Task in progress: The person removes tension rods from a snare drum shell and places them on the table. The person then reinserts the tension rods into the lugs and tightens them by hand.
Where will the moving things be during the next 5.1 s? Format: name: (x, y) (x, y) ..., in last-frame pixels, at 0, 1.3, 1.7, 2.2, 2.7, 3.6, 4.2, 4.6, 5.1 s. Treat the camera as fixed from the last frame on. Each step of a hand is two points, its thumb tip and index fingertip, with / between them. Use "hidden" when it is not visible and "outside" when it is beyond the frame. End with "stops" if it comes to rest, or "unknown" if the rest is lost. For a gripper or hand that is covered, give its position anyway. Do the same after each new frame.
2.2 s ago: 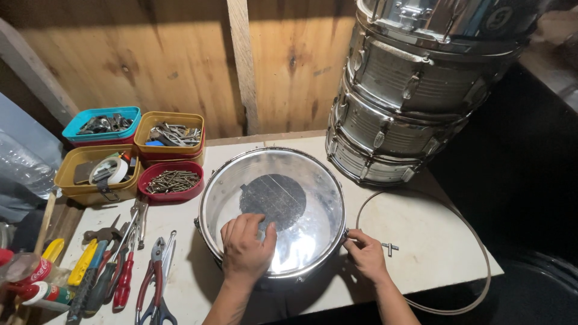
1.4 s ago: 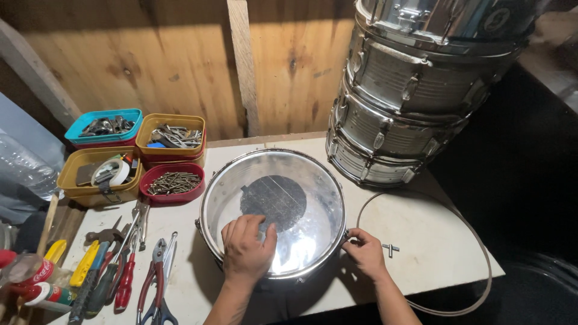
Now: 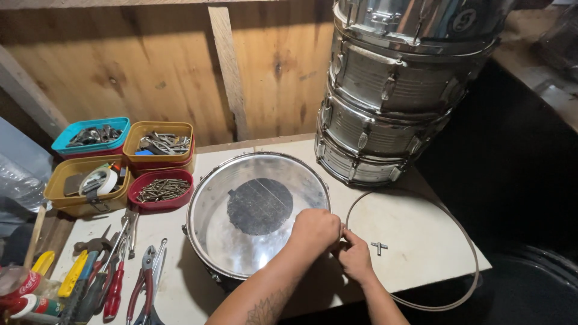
metal tension rod: (342, 232) (341, 235) (346, 241) (349, 239) (341, 235) (342, 234) (349, 227) (367, 234) (367, 246)
left hand: (339, 227)/(331, 232) (341, 227)/(329, 225) (336, 239)/(335, 239) (336, 239)/(337, 238) (337, 230)/(323, 227) (333, 231)/(327, 229) (350, 217)/(347, 219) (368, 220)/(352, 213) (335, 242)/(328, 221)
right hand: (332, 245)/(331, 236) (336, 251)/(344, 249) (336, 238)/(332, 234) (337, 244)/(335, 236) (331, 236)/(332, 236) (337, 240)/(333, 233) (352, 230)/(351, 225) (373, 238)/(372, 233) (370, 250)/(370, 244)

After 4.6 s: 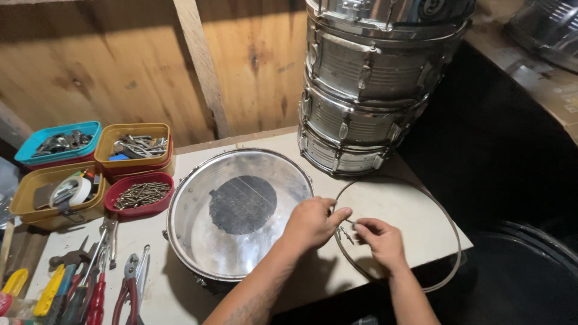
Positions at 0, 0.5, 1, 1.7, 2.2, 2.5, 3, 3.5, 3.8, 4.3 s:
T-shaped metal drum key: hidden hidden (374, 233) (383, 223) stops
metal tension rod: (351, 223) (353, 235) stops
metal tension rod: hidden hidden (271, 277) (286, 267) (306, 235) (306, 235) (315, 239) stops
left hand: (349, 210)/(334, 204) (318, 235)/(311, 215) (222, 262)/(212, 248) (241, 275)/(222, 278) (280, 260)/(262, 274) (276, 239)/(262, 246) (310, 231)/(309, 230) (311, 226)/(311, 225) (311, 223)/(310, 221) (317, 223)/(307, 221)
right hand: (357, 227)/(357, 222) (355, 238)/(355, 233) (373, 233)/(368, 228) (293, 272)/(293, 264) (311, 236)/(308, 231) (310, 238)/(310, 234) (312, 237)/(308, 235) (310, 237)/(306, 230) (313, 239)/(309, 234) (317, 240)/(310, 235)

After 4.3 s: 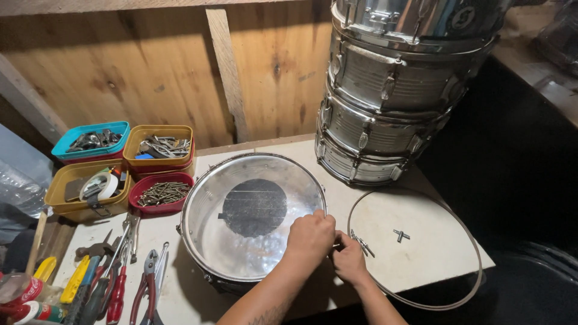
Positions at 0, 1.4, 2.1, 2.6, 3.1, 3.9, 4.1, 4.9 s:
left hand: (334, 231)/(324, 228) (327, 232)/(323, 226) (326, 235)/(323, 232) (328, 237)/(328, 237) (325, 239)/(328, 241) (326, 232)/(323, 227) (328, 230)/(320, 236) (334, 230)/(323, 224)
right hand: (333, 249)/(327, 243) (327, 244)/(323, 245) (329, 253)/(331, 248) (329, 242)/(321, 237) (328, 247)/(321, 238) (332, 253)/(333, 254) (329, 249)/(324, 237) (338, 256)/(333, 252)

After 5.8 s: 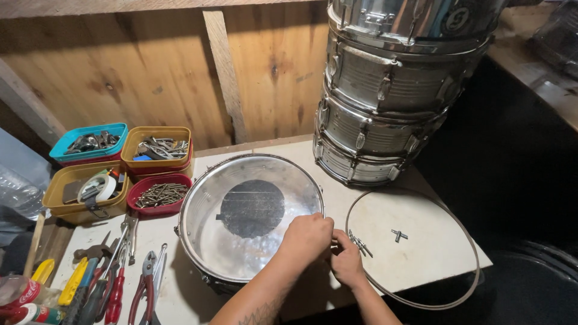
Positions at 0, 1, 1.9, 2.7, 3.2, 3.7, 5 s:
metal tension rod: (333, 244) (339, 246) (348, 239) (370, 252) (359, 241) stops
left hand: (322, 238)/(324, 233) (324, 240)/(326, 246) (343, 238)/(338, 237) (301, 241)/(298, 229) (214, 259)/(217, 248) (222, 284)/(208, 271) (311, 255)/(300, 257)
right hand: (321, 249)/(321, 236) (329, 251)/(325, 245) (346, 240)/(344, 233) (369, 255)/(373, 253) (358, 247)/(360, 242) (290, 299)/(294, 288) (326, 246)/(326, 238)

